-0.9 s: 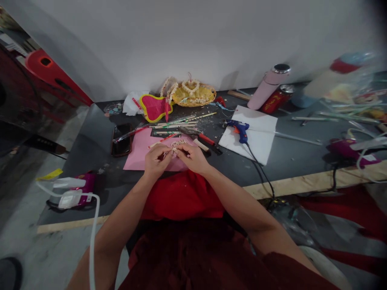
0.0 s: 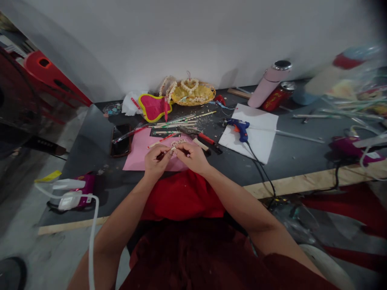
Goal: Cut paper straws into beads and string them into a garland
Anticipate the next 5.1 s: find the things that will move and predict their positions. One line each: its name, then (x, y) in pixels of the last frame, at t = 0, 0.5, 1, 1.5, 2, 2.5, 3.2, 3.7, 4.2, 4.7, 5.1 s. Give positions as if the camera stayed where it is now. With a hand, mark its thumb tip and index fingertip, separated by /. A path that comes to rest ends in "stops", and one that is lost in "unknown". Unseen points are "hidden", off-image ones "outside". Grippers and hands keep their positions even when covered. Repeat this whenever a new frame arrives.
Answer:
pruning shears with red and white handles: (199, 139) (199, 139) (199, 139) (199, 139) (199, 139) (199, 139) (199, 139) (194, 137) (191, 124) (177, 143) (177, 143)
small cream bead piece: (174, 149) (174, 149) (173, 149) (173, 149) (173, 150) (165, 149) (162, 146) (162, 146) (159, 142) stops
left hand: (172, 152)/(172, 150) (172, 152)/(172, 150) (173, 152)/(173, 151) (172, 152)/(173, 151) (172, 153)/(173, 151) (169, 149)/(169, 148) (165, 146)/(165, 147) (164, 146)/(164, 146) (159, 142)/(159, 143) (157, 141)/(157, 141) (159, 143)/(159, 142)
right hand: (175, 151)/(175, 154) (175, 151)/(175, 153) (175, 151)/(174, 153) (174, 150)/(175, 154) (174, 151)/(174, 153) (178, 148)/(177, 148) (194, 141)/(191, 139) (199, 138)/(200, 137) (194, 142)/(189, 128) (187, 154)/(179, 145) (186, 154)/(179, 146)

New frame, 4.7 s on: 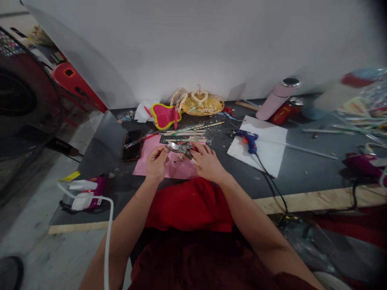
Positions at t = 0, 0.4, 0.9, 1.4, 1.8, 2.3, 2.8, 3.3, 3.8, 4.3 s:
pruning shears with red and white handles: (190, 151) (191, 152) (190, 155) (191, 154) (190, 157) (190, 156) (190, 156) (191, 155) (207, 143) (209, 146)
small cream bead piece: (167, 148) (168, 150) (168, 150) (168, 151) (168, 153) (168, 151) (168, 153) (167, 152) (177, 155) (183, 158)
left hand: (169, 149)/(168, 149) (171, 150)/(170, 150) (171, 151)/(171, 151) (171, 151)/(171, 154) (172, 155)/(168, 159) (172, 152)/(171, 153) (172, 154)/(169, 157) (170, 153)/(166, 157) (178, 155)/(179, 154) (183, 161)/(184, 160)
right hand: (196, 162)/(188, 153) (195, 162)/(188, 154) (194, 163)/(189, 144) (196, 160)/(188, 145) (196, 161)/(187, 145) (196, 161)/(188, 145) (195, 160)/(187, 146) (194, 161)/(187, 144) (205, 149)/(211, 136) (185, 157)/(186, 163)

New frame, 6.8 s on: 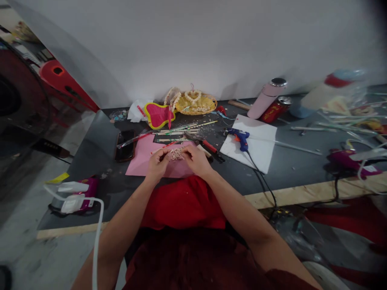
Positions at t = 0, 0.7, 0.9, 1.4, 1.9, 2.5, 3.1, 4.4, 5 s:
left hand: (171, 154)/(172, 153) (176, 157)/(177, 158) (176, 156)/(177, 158) (176, 156)/(177, 158) (175, 156)/(177, 157) (178, 160)/(177, 156) (177, 159)/(175, 158) stops

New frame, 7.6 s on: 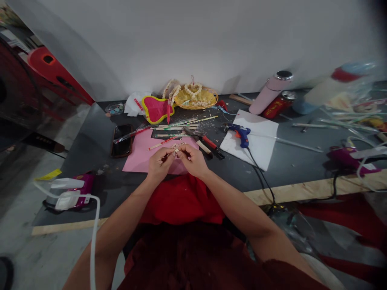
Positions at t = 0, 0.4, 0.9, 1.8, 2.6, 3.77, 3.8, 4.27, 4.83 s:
pruning shears with red and white handles: (201, 141) (201, 141) (201, 141) (201, 141) (201, 141) (201, 141) (201, 141) (200, 140) (204, 128)
small cream bead piece: (176, 150) (176, 149) (176, 150) (176, 150) (177, 151) (167, 148) (167, 148) (166, 148) (165, 145)
left hand: (175, 154)/(177, 153) (175, 154)/(177, 153) (175, 154)/(177, 153) (175, 154)/(177, 153) (176, 154)/(177, 153) (168, 148)/(168, 148) (168, 148)/(168, 148) (168, 148)/(168, 148) (166, 146)/(166, 146)
right hand: (178, 153)/(177, 154) (178, 152)/(177, 153) (178, 153)/(177, 153) (179, 153)/(177, 154) (180, 153)/(178, 154) (184, 149)/(182, 149) (185, 148)/(183, 148) (198, 145)/(202, 143) (201, 138)/(201, 135)

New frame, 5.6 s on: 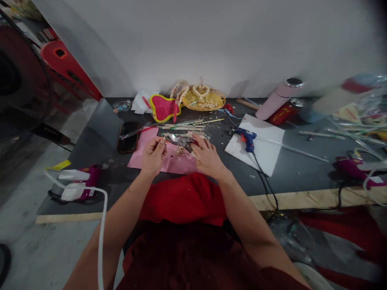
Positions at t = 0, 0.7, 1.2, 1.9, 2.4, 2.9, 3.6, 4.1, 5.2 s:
pruning shears with red and white handles: (192, 143) (189, 147) (189, 149) (189, 150) (190, 150) (189, 150) (191, 150) (206, 138) (208, 142)
small cream bead piece: (164, 140) (167, 143) (167, 144) (166, 146) (166, 147) (165, 147) (166, 147) (175, 150) (182, 155)
left hand: (165, 140)/(165, 143) (170, 144)/(169, 148) (169, 145)/(169, 149) (170, 147)/(166, 152) (170, 147)/(167, 152) (170, 148)/(165, 152) (167, 148)/(165, 151) (178, 150)/(177, 150) (180, 155)/(180, 159)
right hand: (197, 157)/(189, 148) (197, 158)/(188, 150) (194, 154)/(187, 140) (195, 155)/(186, 139) (196, 155)/(186, 138) (194, 154)/(185, 141) (196, 156)/(186, 140) (204, 142)/(209, 133) (185, 153)/(185, 157)

